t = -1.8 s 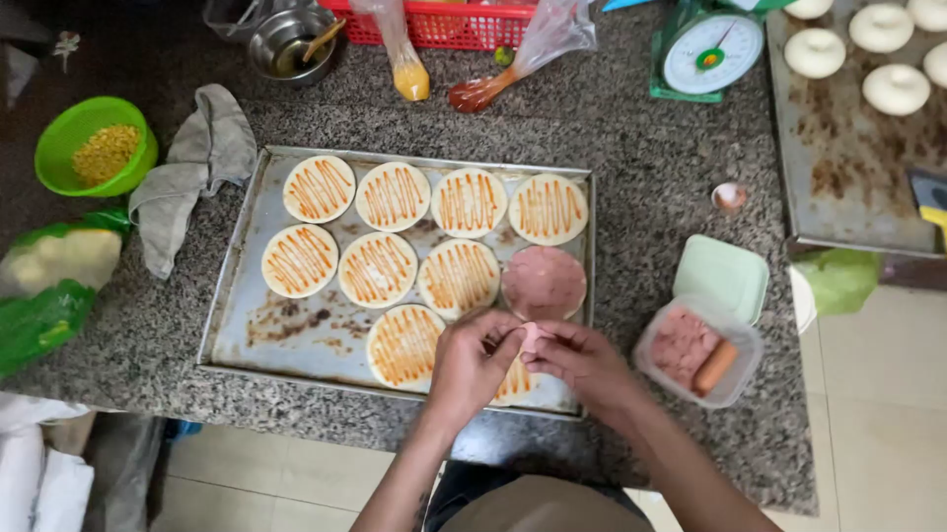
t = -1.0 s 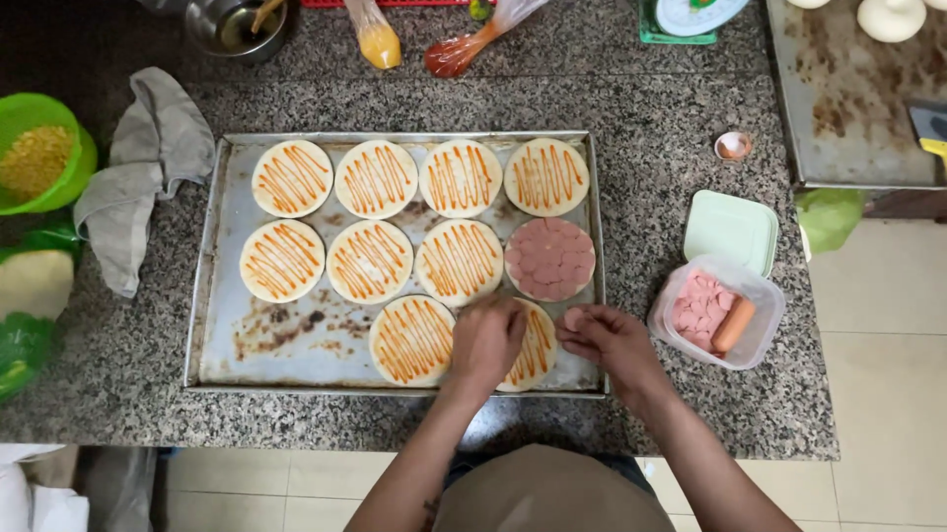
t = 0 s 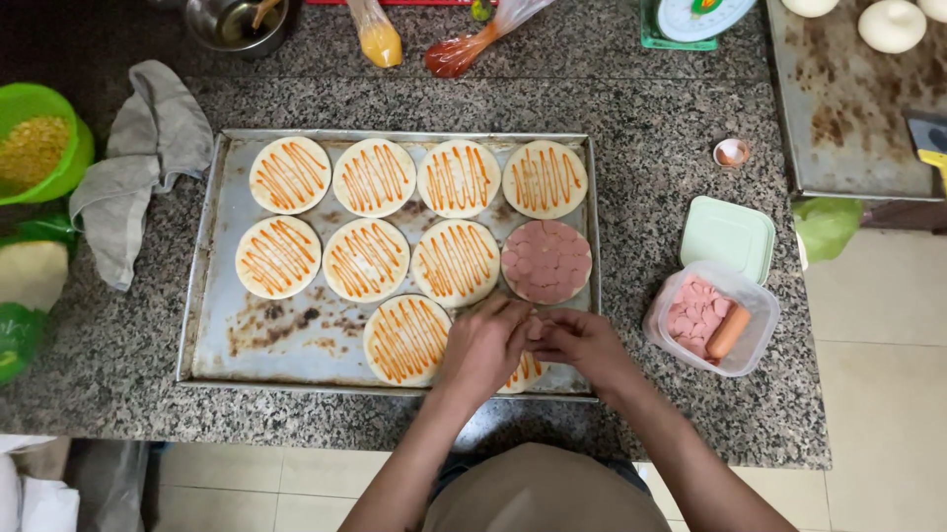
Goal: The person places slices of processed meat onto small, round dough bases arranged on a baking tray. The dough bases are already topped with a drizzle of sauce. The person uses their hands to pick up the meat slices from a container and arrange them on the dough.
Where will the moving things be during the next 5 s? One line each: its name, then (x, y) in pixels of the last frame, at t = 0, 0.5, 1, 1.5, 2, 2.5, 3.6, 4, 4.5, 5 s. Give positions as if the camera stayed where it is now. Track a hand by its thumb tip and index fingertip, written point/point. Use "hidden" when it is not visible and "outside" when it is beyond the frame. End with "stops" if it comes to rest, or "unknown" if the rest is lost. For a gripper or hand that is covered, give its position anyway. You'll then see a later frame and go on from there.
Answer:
handful of pink sausage slices: (536, 328) (526, 350) (548, 338) (553, 341) (547, 336) (539, 342) (532, 355) (541, 355) (551, 353) (548, 351)
round pink sausage slice: hidden hidden (478, 334) (489, 330) (499, 326) (509, 323) stops
round pink sausage slice: hidden hidden hidden hidden hidden (471, 340) (498, 340) (508, 340) stops
left hand: (533, 326)/(532, 317) (522, 351)/(519, 343) (497, 330)/(491, 336) (507, 323)/(497, 323) (509, 319)/(500, 320) (488, 341)/(483, 345) (534, 351)/(529, 342) (507, 361)/(496, 368) stops
right hand: (540, 330)/(531, 319) (532, 349)/(519, 340) (554, 338)/(542, 332) (558, 340)/(547, 336) (549, 334)/(542, 330) (546, 335)/(539, 327) (540, 345)/(532, 345) (541, 347)/(536, 345) (553, 348)/(550, 339) (552, 342)/(544, 335)

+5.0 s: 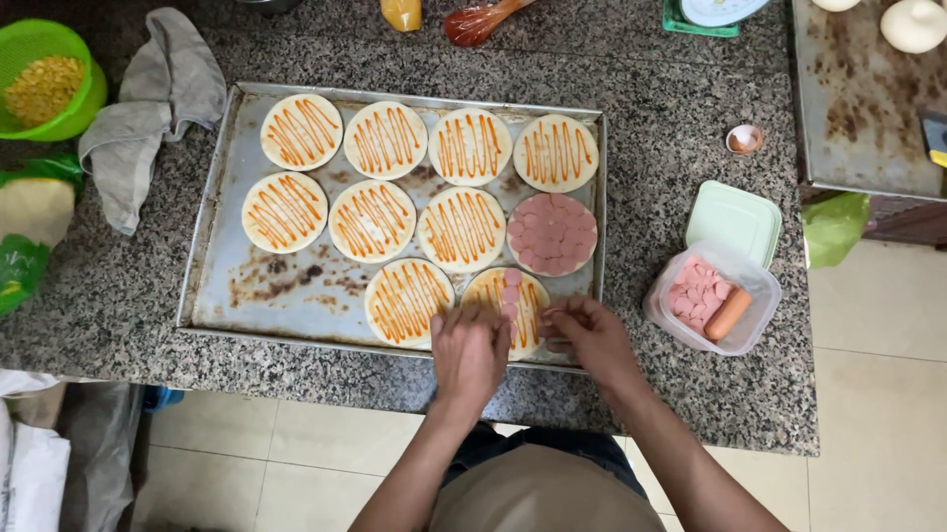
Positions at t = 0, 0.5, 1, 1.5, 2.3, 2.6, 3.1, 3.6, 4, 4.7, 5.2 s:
handful of pink sausage slices: (549, 322) (520, 334) hidden hidden hidden hidden hidden hidden hidden hidden hidden
handful of pink sausage slices: hidden hidden hidden hidden hidden hidden hidden (669, 280) (729, 277) (587, 293) (545, 303)
left hand: (509, 327)/(500, 330) (522, 337)/(519, 326) (515, 353)/(513, 355) (505, 349)/(495, 351) (669, 305)/(651, 268) (674, 289)/(672, 273) (678, 273)/(676, 264) (667, 275)/(671, 263) (695, 276)/(695, 255) (583, 293)/(583, 287) (470, 272)/(470, 274)
right hand: (553, 313)/(546, 308) (524, 334)/(522, 324) (556, 315)/(547, 315) (555, 320)/(543, 320) (730, 279)/(721, 263) (685, 317)/(661, 283) (664, 314)/(667, 293) (666, 302)/(669, 295) (724, 269)/(699, 255) (575, 265)/(561, 270) (544, 285)/(544, 278)

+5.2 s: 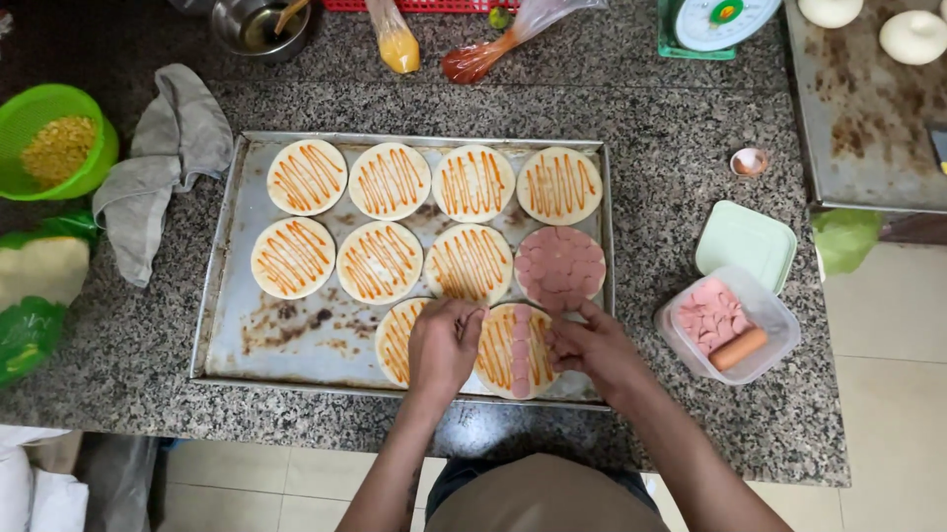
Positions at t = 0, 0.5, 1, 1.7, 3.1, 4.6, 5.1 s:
handful of pink sausage slices: (556, 340) (558, 334) (552, 324) (531, 329) (533, 337) (552, 332) (550, 331)
left hand: (480, 314)/(479, 315) (504, 311)/(498, 312) (509, 309)/(496, 310) (517, 318)/(512, 313) (491, 323)/(481, 326) (496, 320)/(503, 314) (496, 321)/(504, 320)
right hand: (555, 322)/(554, 313) (561, 326)/(551, 319) (553, 316)/(548, 315) (537, 317)/(528, 321) (534, 334)/(513, 318) (552, 321)/(536, 307) (549, 319)/(537, 307)

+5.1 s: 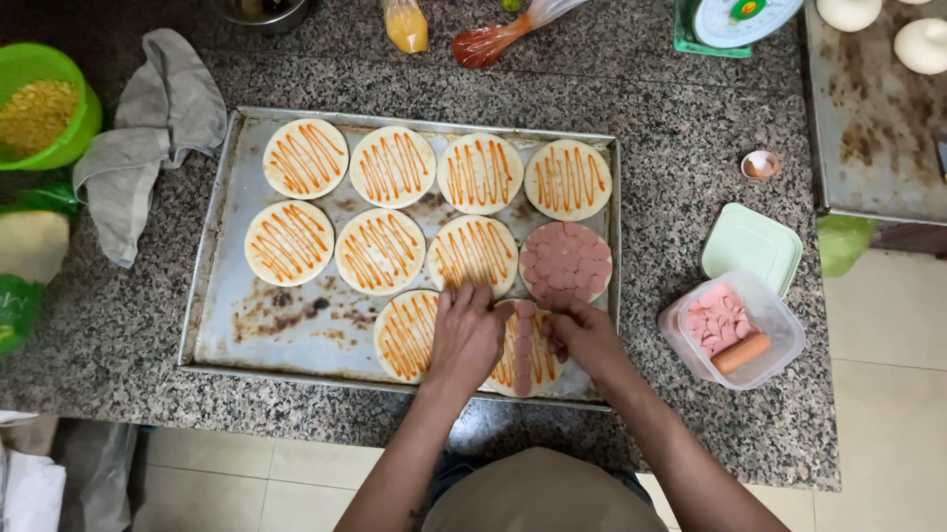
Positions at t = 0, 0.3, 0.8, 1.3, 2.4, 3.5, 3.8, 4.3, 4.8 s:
handful of pink sausage slices: (555, 331) (547, 324) (552, 331) (600, 316) (543, 332) (556, 343) (541, 337) (525, 341) (518, 355)
left hand: (501, 319)/(509, 318) (506, 317)/(512, 313) (552, 321)/(556, 317) (562, 253)/(559, 256) (528, 319)/(530, 316) (483, 333)/(480, 329) (484, 333)/(473, 334) (505, 343)/(503, 337) (508, 360)/(504, 363)
right hand: (555, 318)/(542, 306) (552, 312)/(545, 297) (550, 317)/(551, 319) (602, 306)/(592, 291) (555, 322)/(538, 311) (556, 325)/(537, 328) (547, 322)/(534, 324) (523, 332)/(520, 324) (517, 345)/(504, 330)

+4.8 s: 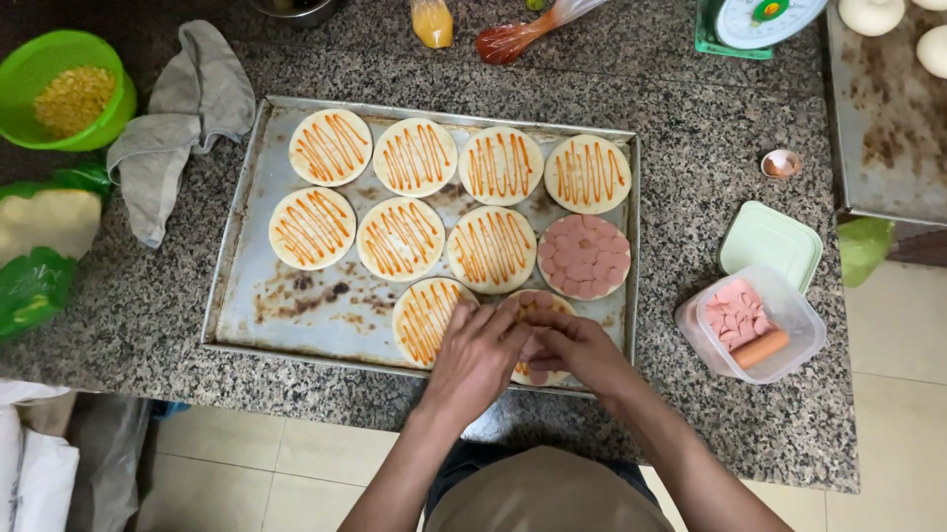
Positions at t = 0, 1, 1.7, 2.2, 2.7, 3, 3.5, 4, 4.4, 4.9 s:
handful of pink sausage slices: (534, 340) (539, 343) (554, 338) (549, 340) (543, 347) (545, 350) (563, 331) (568, 339) (563, 343) (557, 355)
left hand: (525, 341)/(521, 345) (530, 348)/(519, 356) (501, 338)/(500, 340) (496, 335)/(487, 336) (543, 341)/(544, 326) (545, 358)/(537, 358) (507, 360)/(504, 374) (504, 355)/(496, 359) (529, 356)/(525, 356) (555, 349)/(550, 342)
right hand: (534, 329)/(521, 316) (542, 330)/(527, 316) (551, 331)/(539, 315) (547, 331)/(539, 324) (546, 328)/(531, 318) (542, 328)/(533, 322) (561, 329)/(553, 313) (560, 323)/(550, 331) (564, 321)/(554, 332) (552, 327)/(545, 331)

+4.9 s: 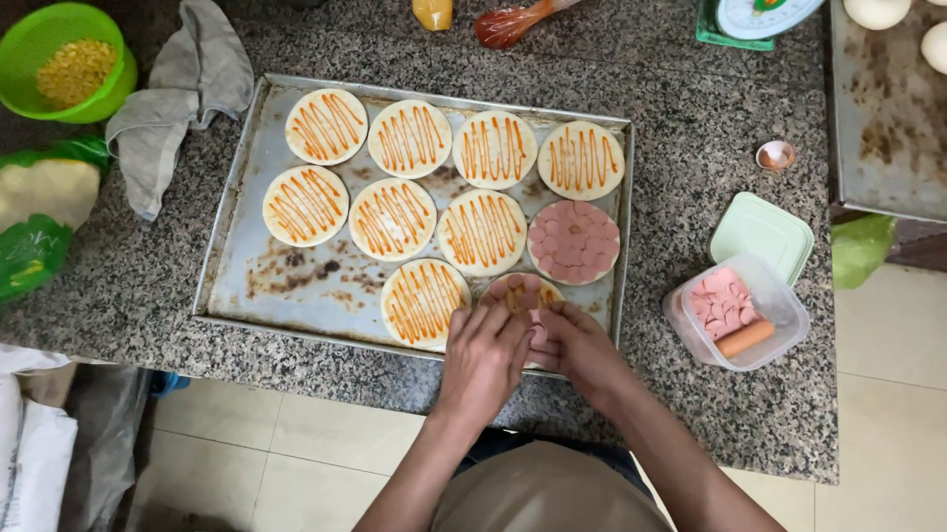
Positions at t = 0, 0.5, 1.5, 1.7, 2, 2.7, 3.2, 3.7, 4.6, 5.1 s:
handful of pink sausage slices: (540, 337) (546, 339) (555, 330) (549, 335) (551, 334) (562, 309) (555, 312) (545, 314) (556, 315) (546, 320)
left hand: (536, 328)/(531, 321) (541, 338)/(543, 334) (500, 348)/(489, 353) (537, 339)/(536, 327) (549, 328)/(545, 321) (515, 303)/(513, 301) (513, 296)/(502, 290) (543, 302)/(538, 299) (509, 313)/(502, 310) (539, 310)/(541, 297)
right hand: (537, 309)/(530, 313) (533, 317)/(526, 315) (553, 317)/(552, 311) (550, 319)/(545, 311) (547, 315)/(537, 302) (562, 302)/(551, 292) (554, 303)/(549, 299) (548, 303)/(540, 299) (561, 312)/(554, 298) (556, 302)/(542, 304)

